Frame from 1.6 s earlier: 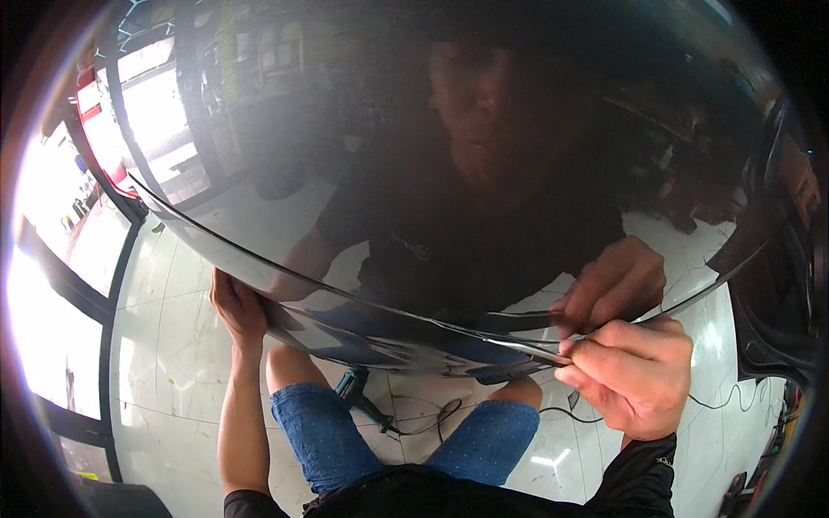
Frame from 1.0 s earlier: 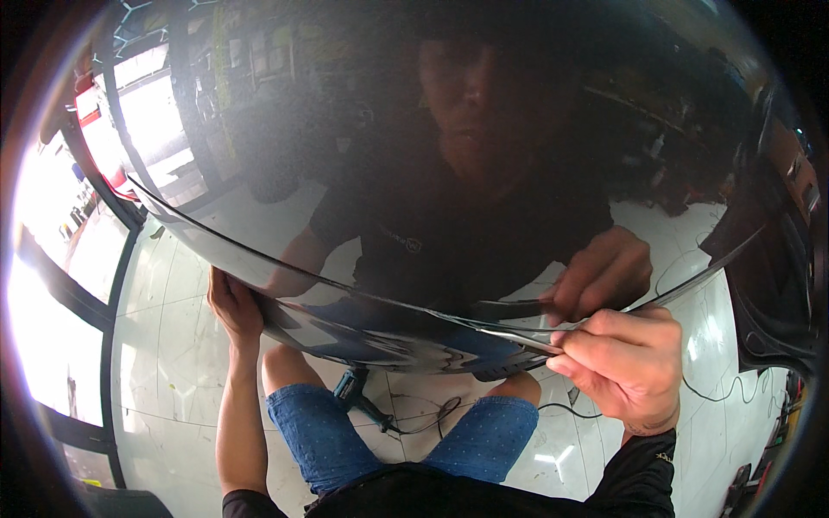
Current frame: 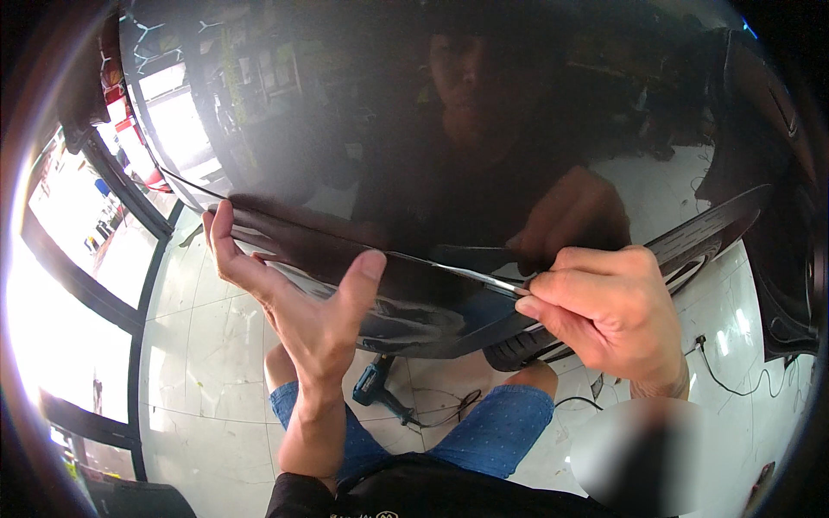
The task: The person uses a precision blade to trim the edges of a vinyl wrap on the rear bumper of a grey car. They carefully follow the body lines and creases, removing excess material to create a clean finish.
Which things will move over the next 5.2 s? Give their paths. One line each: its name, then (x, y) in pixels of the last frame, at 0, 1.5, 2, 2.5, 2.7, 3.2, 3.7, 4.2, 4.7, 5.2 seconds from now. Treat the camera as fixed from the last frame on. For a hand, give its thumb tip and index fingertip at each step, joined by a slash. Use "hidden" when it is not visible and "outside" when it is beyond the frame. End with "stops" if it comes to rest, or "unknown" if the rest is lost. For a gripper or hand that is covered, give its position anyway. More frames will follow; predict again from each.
slim metal precision knife: (494, 282) (500, 283) (515, 283) (518, 274) (519, 274) (499, 298) (488, 297) (497, 290) (506, 287) (517, 283)
left hand: (382, 248)/(221, 208) (294, 305)/(293, 286) (297, 303)/(297, 289) (296, 298)/(292, 284) (296, 299)/(292, 286) (295, 298)/(287, 277) (295, 304)/(297, 292) stops
right hand: (531, 308)/(542, 301) (535, 310)/(554, 308) (551, 306)/(570, 307) (562, 299)/(587, 295) (566, 295)/(604, 296) (545, 334)/(563, 327) (550, 344)/(552, 320) (547, 315)/(560, 300) (558, 310)/(569, 289) (565, 306)/(574, 284)

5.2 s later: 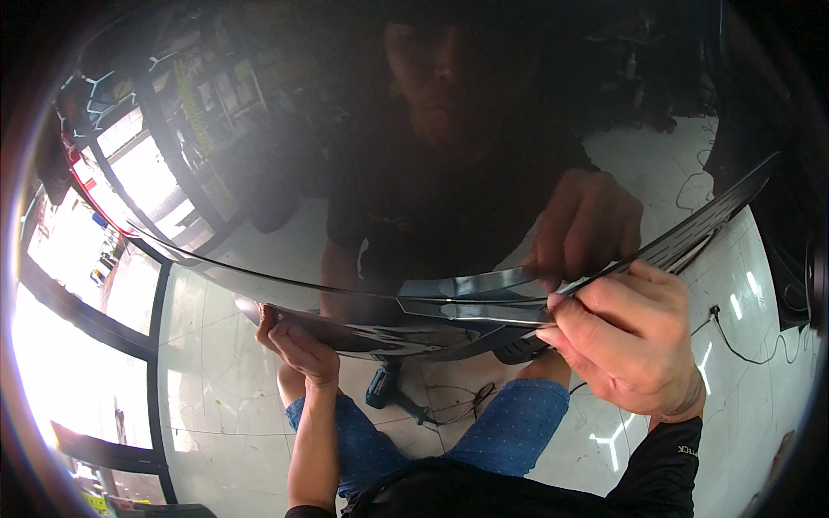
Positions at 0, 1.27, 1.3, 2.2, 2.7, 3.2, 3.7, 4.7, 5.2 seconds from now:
slim metal precision knife: (500, 313) (533, 314) (534, 314) (557, 306) (566, 305) (578, 304) (587, 303) (607, 295) (620, 282)
left hand: (288, 328)/(288, 317) (285, 322)/(280, 310) (285, 321)/(280, 309) (280, 322)/(284, 312) (280, 322)/(281, 312) (279, 321)/(283, 311) (280, 319)/(284, 312) (284, 315)/(280, 303) (263, 308)/(246, 284)
right hand: (554, 335)/(564, 310) (579, 329)/(594, 309) (579, 329)/(594, 309) (596, 317)/(612, 306) (603, 317)/(621, 308) (612, 318)/(629, 309) (620, 317)/(636, 308) (641, 308)/(659, 301) (655, 302)/(672, 287)

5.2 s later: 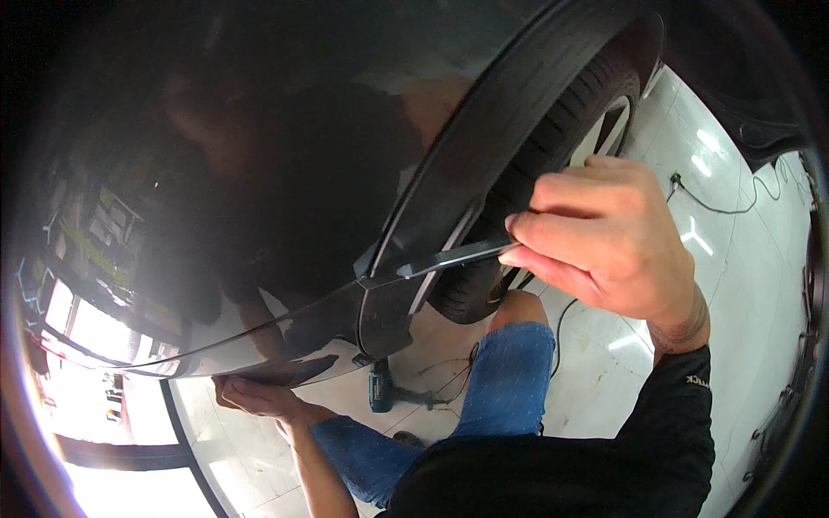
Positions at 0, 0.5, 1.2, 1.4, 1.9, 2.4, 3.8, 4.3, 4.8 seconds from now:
slim metal precision knife: (464, 255) (476, 263) (498, 398) (401, 432) (314, 470) (376, 515) hidden hidden hidden
left hand: (232, 383)/(214, 369) (238, 386)/(233, 375) (249, 386)/(238, 369) (297, 414)/(296, 404) (320, 474)/(326, 461) outside (397, 483)/(397, 481) (412, 479)/(414, 480) outside
right hand: (520, 255)/(532, 233) (534, 272)/(549, 253) (527, 404)/(551, 389) (412, 441)/(438, 427) (323, 467)/(320, 469) (347, 438)/(346, 431) (410, 402)/(410, 394) (410, 413)/(412, 405) (434, 408)/(433, 401)

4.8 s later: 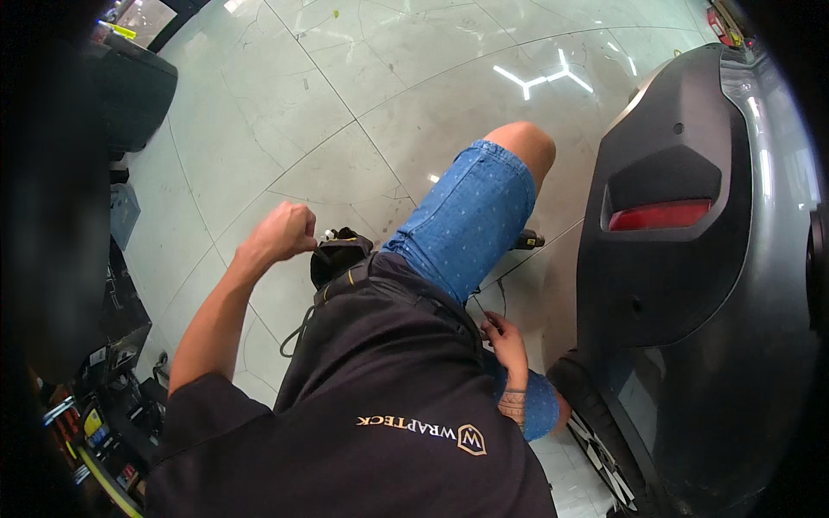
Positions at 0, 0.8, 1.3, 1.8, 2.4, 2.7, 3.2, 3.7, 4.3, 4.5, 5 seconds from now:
left hand: (307, 242)/(302, 239) (313, 267)/(313, 270) (329, 247)/(325, 250) (335, 230)/(337, 219) (405, 169)/(402, 157) (402, 168)/(398, 158) (407, 171)/(404, 165) (581, 413)/(593, 421) (716, 389)/(724, 382) (720, 381)/(720, 376) (720, 378)/(720, 378)
right hand: (486, 325)/(487, 315) (501, 314)/(503, 303) (502, 315)/(503, 305) (487, 312)/(493, 303) (481, 299)/(482, 297) (480, 300)/(481, 302) (490, 303)/(490, 304) (557, 380)/(570, 364) outside outside outside

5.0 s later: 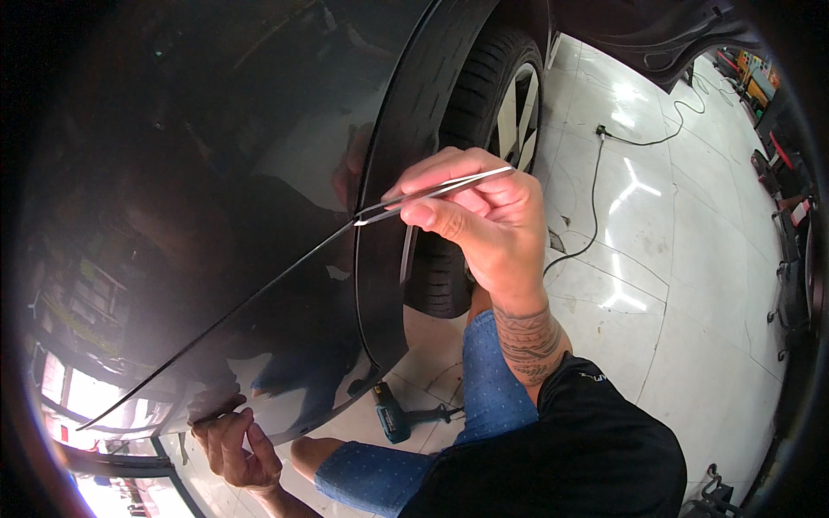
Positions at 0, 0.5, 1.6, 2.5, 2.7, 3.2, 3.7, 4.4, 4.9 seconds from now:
metal tweezers: (435, 193) (436, 212) (441, 205) (214, 444) hidden (232, 353) (160, 372) (77, 426) (279, 353)
left hand: (244, 425)/(244, 414) (250, 423)/(248, 411) (248, 424)/(250, 410) (225, 351)/(207, 330) (188, 339)/(195, 327) unknown
right hand: (414, 211)/(407, 188) (419, 228)/(417, 202) (427, 218)/(419, 198) (196, 488)/(159, 412) unknown

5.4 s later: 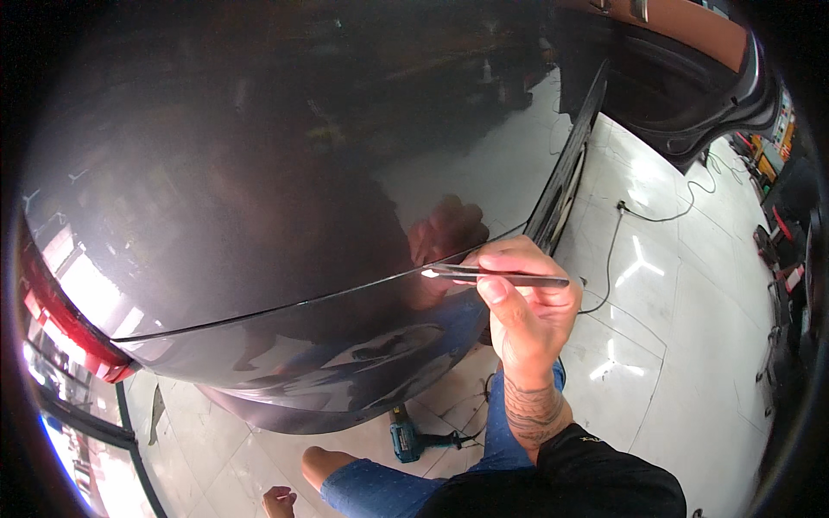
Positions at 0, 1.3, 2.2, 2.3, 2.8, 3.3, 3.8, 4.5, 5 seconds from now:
metal tweezers: (495, 276) (507, 277) (493, 280) (493, 279) (517, 279) (493, 284) (493, 270) (508, 274) (494, 279)
right hand: (480, 283)/(486, 256) (503, 285)/(501, 257) (484, 286)/(481, 263) (485, 283)/(480, 261) (505, 281)/(499, 259) (480, 293)/(479, 266) (475, 272)/(472, 258) (493, 280)/(493, 256) (478, 289)/(481, 264)

